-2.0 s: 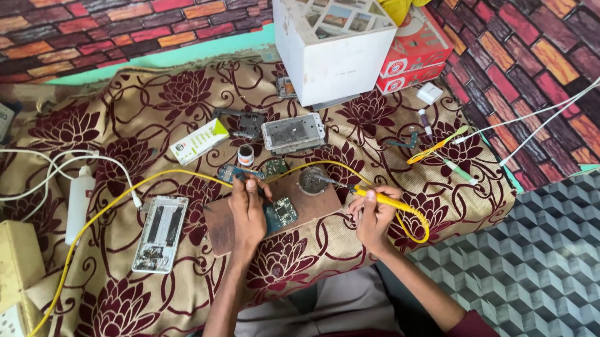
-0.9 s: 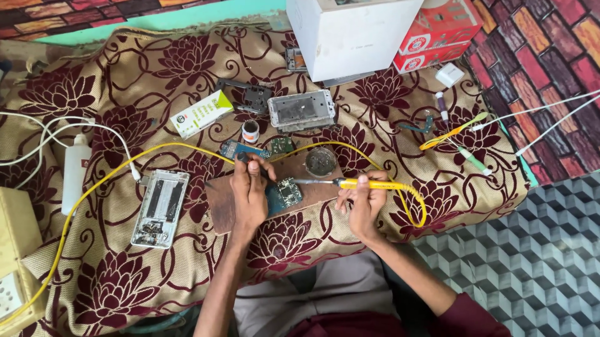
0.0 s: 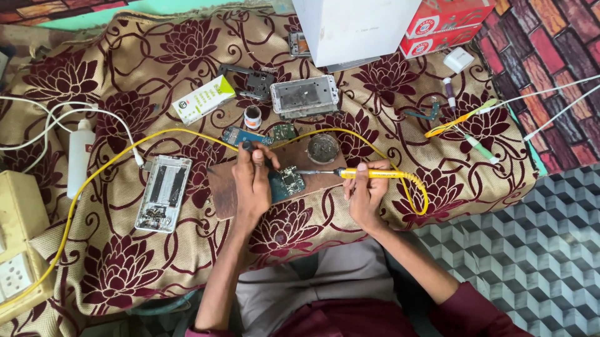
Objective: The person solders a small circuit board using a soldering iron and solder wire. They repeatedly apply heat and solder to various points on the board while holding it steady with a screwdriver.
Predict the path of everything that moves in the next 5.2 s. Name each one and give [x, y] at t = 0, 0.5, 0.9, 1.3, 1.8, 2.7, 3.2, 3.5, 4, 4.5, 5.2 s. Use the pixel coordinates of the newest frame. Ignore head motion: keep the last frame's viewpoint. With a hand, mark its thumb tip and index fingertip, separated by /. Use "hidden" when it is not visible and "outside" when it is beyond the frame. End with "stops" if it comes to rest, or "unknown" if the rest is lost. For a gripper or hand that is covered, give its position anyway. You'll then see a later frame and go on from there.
yellow soldering iron: [351, 173] [350, 173] [349, 173] [347, 174] [348, 172] [349, 170] [349, 168] [350, 169] [356, 167] [351, 175] [345, 184]
right hand: [360, 167]/[362, 171] [363, 166]/[360, 170] [360, 166]/[358, 171] [358, 168]/[358, 171] [360, 165]/[359, 170] [359, 162]/[359, 168] [360, 162]/[360, 165] [360, 161]/[361, 168] [367, 158]/[362, 163] [363, 167]/[363, 172] [353, 177]/[357, 183]

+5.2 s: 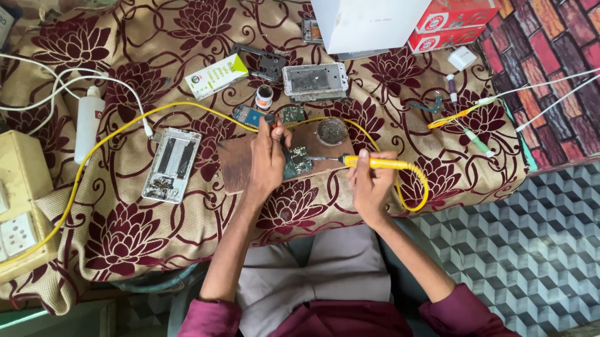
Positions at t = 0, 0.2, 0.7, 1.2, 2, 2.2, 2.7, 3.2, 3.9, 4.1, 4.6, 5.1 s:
yellow soldering iron: [353, 161] [350, 155] [354, 156] [352, 170] [357, 162] [358, 164] [355, 161] [360, 167] [390, 158] [405, 149] [419, 151] [404, 151]
orange and black screwdriver: [274, 126] [274, 125] [274, 124] [274, 127] [274, 122] [275, 123] [275, 124] [274, 124] [275, 128] [273, 124] [233, 149] [226, 162]
blue phone circuit board with silver chips: [295, 163] [295, 163] [295, 163] [295, 163] [295, 163] [295, 163] [295, 163] [295, 163] [295, 163] [295, 163] [283, 170] [286, 167]
left hand: [271, 130]/[281, 129] [272, 127]/[282, 129] [273, 126]/[281, 128] [274, 124]/[280, 125] [274, 124]/[281, 124] [275, 123]/[282, 124] [274, 126]/[284, 126] [275, 125]/[282, 127] [273, 128]/[283, 127] [272, 127]/[282, 127] [233, 148]/[245, 148] [229, 159]/[238, 159]
right hand: [362, 154]/[365, 161] [358, 145]/[362, 156] [364, 145]/[367, 158] [363, 157]/[369, 169] [370, 152]/[373, 164] [370, 155]/[375, 166] [367, 152]/[370, 163] [372, 158]/[375, 168] [404, 147]/[396, 164] [419, 136]/[412, 160] [449, 139]/[419, 149] [422, 142]/[411, 144]

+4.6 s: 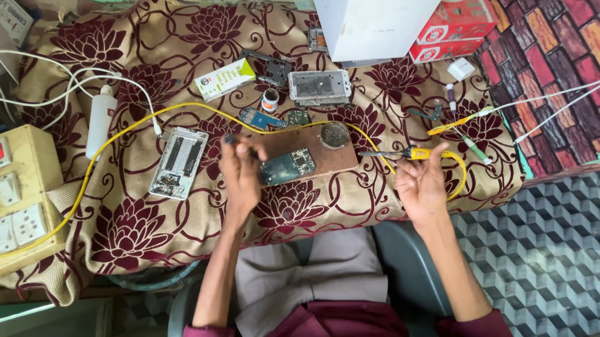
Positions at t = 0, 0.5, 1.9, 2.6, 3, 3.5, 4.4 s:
yellow soldering iron: [420, 154] [406, 154] [390, 155] [403, 148] [396, 154] [398, 151] [390, 148]
orange and black screwdriver: [240, 145] [232, 157] [233, 163] stops
left hand: [240, 143]/[251, 145] [235, 155]/[244, 156] [235, 161]/[242, 162] [238, 160]/[244, 160] stops
right hand: [450, 143]/[420, 152] [423, 145]/[412, 147] [401, 158]/[405, 156] [423, 141]/[423, 143] [409, 149]/[411, 150] [411, 146]/[414, 149] [402, 144]/[403, 148]

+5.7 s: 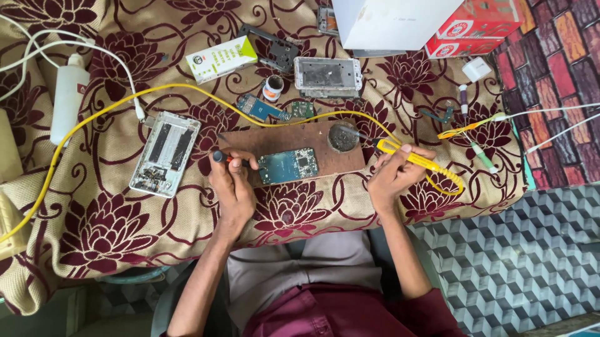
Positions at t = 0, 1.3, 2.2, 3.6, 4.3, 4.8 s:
yellow soldering iron: [391, 148] [372, 169] [375, 167] [372, 167] [374, 169] [360, 185]
right hand: [404, 145]/[402, 149] [391, 164]/[373, 164] [400, 167]/[377, 164] [394, 162]/[377, 165] [399, 170]/[382, 165] [381, 185]/[369, 180]

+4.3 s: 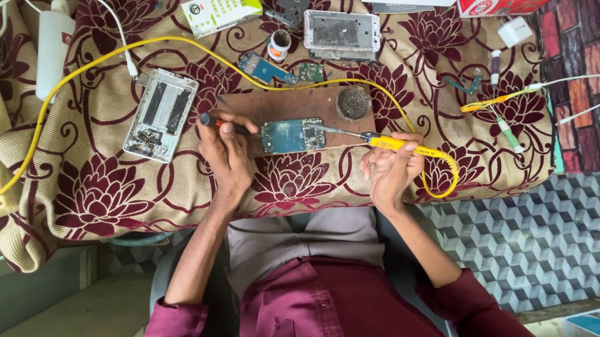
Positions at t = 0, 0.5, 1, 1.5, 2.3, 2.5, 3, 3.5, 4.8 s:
yellow soldering iron: [384, 142] [368, 159] [369, 160] [353, 147] [344, 144] [341, 143] [340, 143] [341, 146] [338, 147]
right hand: [413, 145]/[394, 138] [391, 160]/[378, 155] [390, 158]/[378, 154] [370, 153]/[362, 141] [360, 144]/[350, 140] [358, 144]/[347, 139] [354, 144]/[345, 140] [356, 144]/[346, 141] [352, 147]/[344, 142]

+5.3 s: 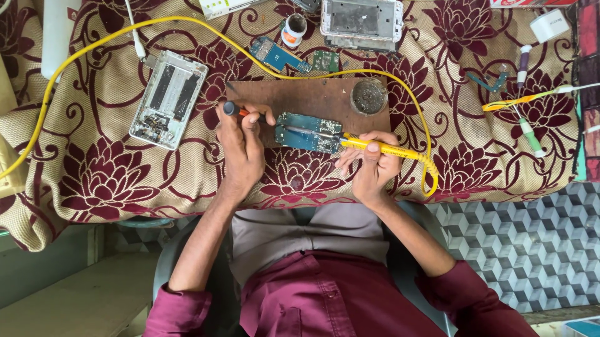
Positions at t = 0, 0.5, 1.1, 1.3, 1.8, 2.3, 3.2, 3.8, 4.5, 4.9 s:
yellow soldering iron: [357, 143] [358, 143] [356, 145] [359, 145] [357, 147] [354, 149] [356, 147] [443, 144] [471, 173] [467, 178]
orange and black screwdriver: [243, 112] [243, 112] [241, 110] [243, 111] [242, 111] [242, 110] [241, 108] [306, 137] [287, 117] [305, 129]
left hand: [248, 110]/[253, 110] [248, 110]/[253, 106] [247, 109]/[246, 96] [248, 109]/[250, 104] [248, 109]/[252, 105] [247, 108]/[251, 110] [248, 109]/[253, 108] [305, 135]/[310, 135] [290, 115]/[301, 116] [310, 132]/[319, 134]
right hand: [373, 146]/[364, 138] [374, 147]/[365, 140] [372, 149]/[363, 141] [375, 151]/[366, 142] [371, 152]/[363, 142] [368, 155]/[361, 144] [371, 155]/[364, 145] [483, 160]/[458, 142] [519, 191]/[487, 166] [513, 197]/[479, 176]

